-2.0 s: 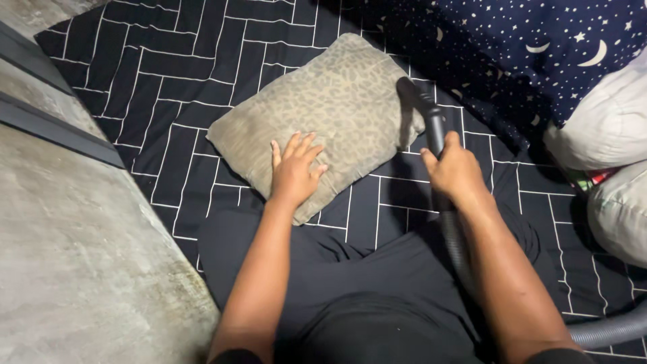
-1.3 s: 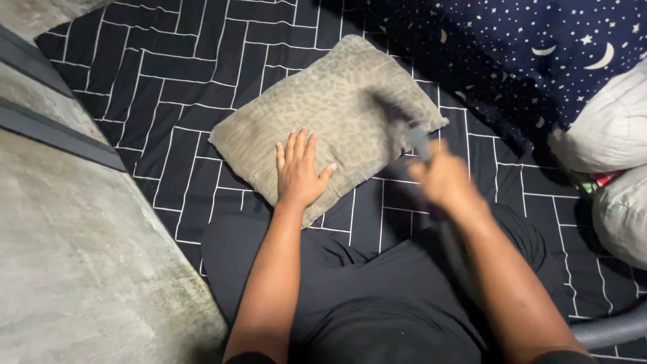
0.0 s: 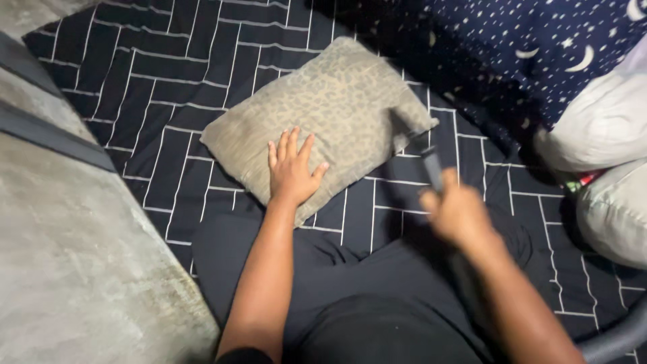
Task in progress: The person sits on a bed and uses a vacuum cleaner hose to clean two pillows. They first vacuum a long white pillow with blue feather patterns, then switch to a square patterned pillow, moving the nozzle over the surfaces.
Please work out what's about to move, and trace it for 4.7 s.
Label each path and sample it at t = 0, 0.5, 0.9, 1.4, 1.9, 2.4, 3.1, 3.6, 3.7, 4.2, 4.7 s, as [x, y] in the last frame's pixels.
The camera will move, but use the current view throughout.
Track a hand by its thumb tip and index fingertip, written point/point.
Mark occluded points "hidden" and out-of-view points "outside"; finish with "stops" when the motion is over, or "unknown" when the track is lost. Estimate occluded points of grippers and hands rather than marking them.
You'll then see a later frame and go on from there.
gray vacuum hose with black nozzle: [436, 178] [385, 184] [382, 164] [403, 113] [383, 120] [380, 170] [401, 190] [386, 202] [422, 171] [415, 165] [372, 175]
left hand: [328, 166]/[313, 135] [327, 165]/[309, 134] [329, 165]/[304, 131] [331, 166]/[306, 131] [331, 166]/[302, 126] [334, 166]/[285, 119] [291, 151]/[269, 121] [286, 151]/[259, 123] [287, 151]/[262, 122] [287, 153]/[273, 122] [303, 154]/[292, 132]
right hand: [423, 197]/[442, 187] [395, 184]/[410, 170] [389, 164]/[405, 144] [383, 132]/[400, 117] [374, 140]/[389, 125] [386, 174]/[398, 159] [403, 202]/[418, 186] [394, 211]/[407, 192] [407, 196]/[424, 181] [403, 189]/[421, 174] [381, 178]/[394, 156]

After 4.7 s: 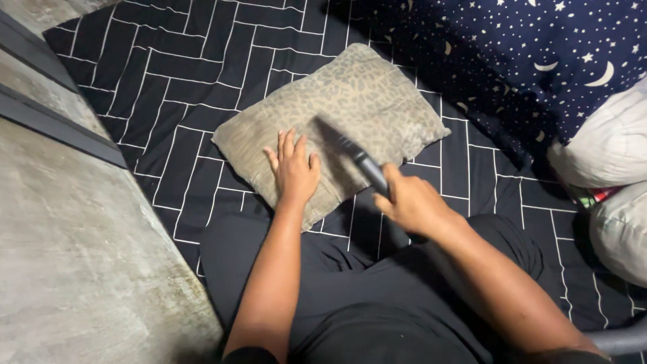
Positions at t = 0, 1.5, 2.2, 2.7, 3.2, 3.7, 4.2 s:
gray vacuum hose with black nozzle: [380, 182] [376, 115] [400, 123] [396, 175] [428, 189] [456, 176] [417, 182]
left hand: [312, 157]/[303, 135] [326, 158]/[311, 130] [326, 158]/[310, 132] [326, 159]/[309, 132] [328, 160]/[321, 143] [329, 161]/[321, 143] [310, 147]/[308, 144]
right hand: [390, 185]/[403, 164] [377, 128]/[391, 111] [384, 144]/[401, 128] [401, 179]/[418, 159] [419, 200]/[435, 187] [434, 197]/[455, 186] [416, 194]/[433, 180]

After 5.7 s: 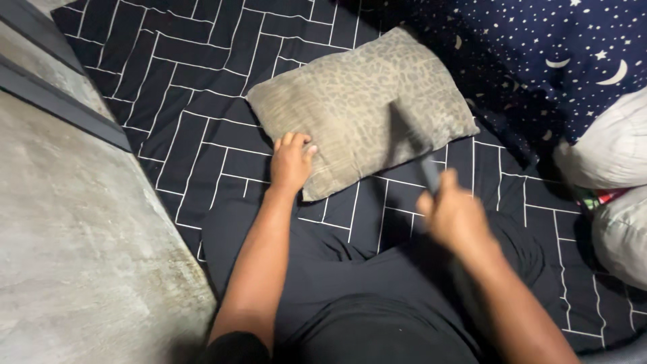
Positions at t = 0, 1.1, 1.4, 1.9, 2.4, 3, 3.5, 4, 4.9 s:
gray vacuum hose with black nozzle: [433, 180] [428, 154] [434, 133] [405, 114] [372, 107] [352, 122] [388, 136] [438, 133] [428, 189]
left hand: [313, 150]/[307, 140] [307, 146]/[301, 132] [309, 142]/[297, 128] [305, 141]/[292, 131] [292, 141]/[290, 134] [288, 142]/[283, 135] [287, 140]/[284, 135] [322, 142]/[303, 116] [363, 155]/[361, 122]
right hand: [421, 200]/[440, 186] [410, 179]/[430, 165] [416, 155]/[438, 139] [400, 131]/[416, 116] [371, 122]/[384, 109] [359, 133]/[371, 114] [377, 152]/[394, 135] [420, 149]/[444, 140] [437, 194]/[455, 180]

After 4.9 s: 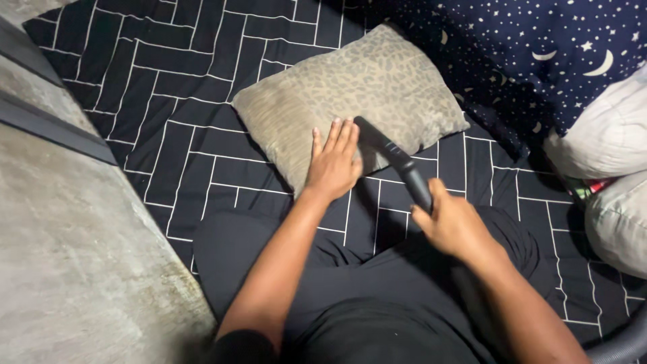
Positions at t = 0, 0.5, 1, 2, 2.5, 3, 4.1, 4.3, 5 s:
beige leopard-print pillow: [348, 109] [349, 108] [348, 116] [345, 133] stops
gray vacuum hose with black nozzle: [421, 192] [460, 172] [468, 155] [406, 145] [432, 121] [415, 157] [428, 166] [390, 192] [382, 163]
left hand: [354, 160]/[350, 128] [369, 172]/[359, 132] [335, 169]/[354, 150] [333, 166]/[322, 137] [332, 165]/[321, 136] [334, 166]/[318, 135] [338, 173]/[295, 130] stops
right hand: [430, 197]/[447, 182] [445, 182]/[468, 172] [444, 171]/[467, 166] [411, 154]/[427, 135] [408, 142]/[430, 129] [408, 173]/[426, 159] [412, 188]/[431, 172] [395, 198]/[408, 180] [389, 170]/[404, 151]

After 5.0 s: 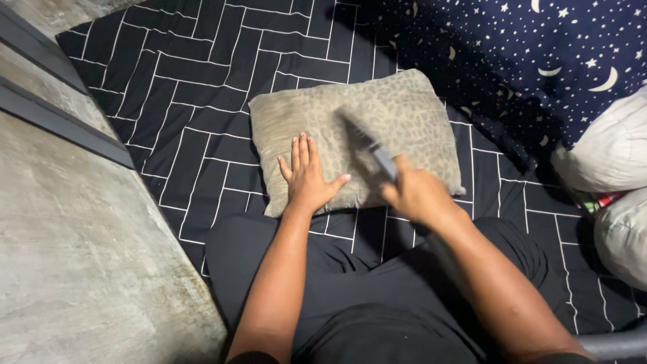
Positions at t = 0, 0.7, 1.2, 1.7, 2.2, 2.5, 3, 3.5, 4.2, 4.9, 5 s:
gray vacuum hose with black nozzle: [390, 170] [392, 132] [370, 153] [372, 135] [398, 193] [362, 133] [375, 171] [406, 155] [414, 186] [411, 143] [413, 138]
left hand: [348, 179]/[308, 137] [350, 178]/[309, 135] [349, 179]/[310, 136] [313, 157]/[299, 141] [342, 168]/[329, 142] [372, 189]/[358, 162] [406, 227]/[367, 165] [417, 198]/[400, 142] [410, 238]/[405, 178] [422, 192]/[407, 136] [426, 180]/[409, 124]
right hand: [397, 177]/[411, 159] [382, 149]/[402, 128] [368, 167]/[377, 154] [361, 158]/[376, 144] [385, 201]/[408, 193] [355, 135]/[368, 127] [412, 164]/[419, 134] [429, 179]/[436, 156] [426, 182]/[431, 155] stops

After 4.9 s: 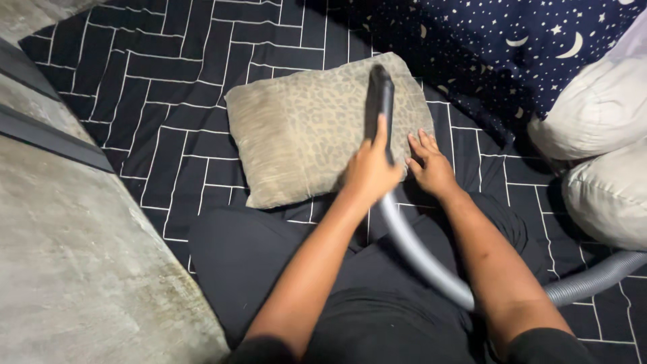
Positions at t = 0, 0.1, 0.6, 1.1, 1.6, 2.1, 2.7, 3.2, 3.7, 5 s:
gray vacuum hose with black nozzle: [385, 121] [387, 116] [379, 111] [379, 114] [386, 178] [421, 167] [414, 209] [401, 191] [416, 146] [329, 142]
left hand: [400, 170]/[380, 114] [403, 158]/[381, 103] [399, 152]/[373, 101] [405, 156]/[373, 107] [292, 144]/[288, 130] [293, 149]/[281, 132] [291, 150]/[282, 133] [283, 149]/[276, 132] [280, 151]/[263, 139] [267, 145]/[265, 145]
right hand: [408, 161]/[410, 134] [409, 161]/[410, 134] [409, 160]/[410, 133] [410, 144]/[405, 135] [396, 192]/[399, 155] [408, 193]/[420, 167] [422, 222]/[433, 196] [405, 209]/[414, 184] [399, 180]/[419, 154] [336, 154]/[343, 138]

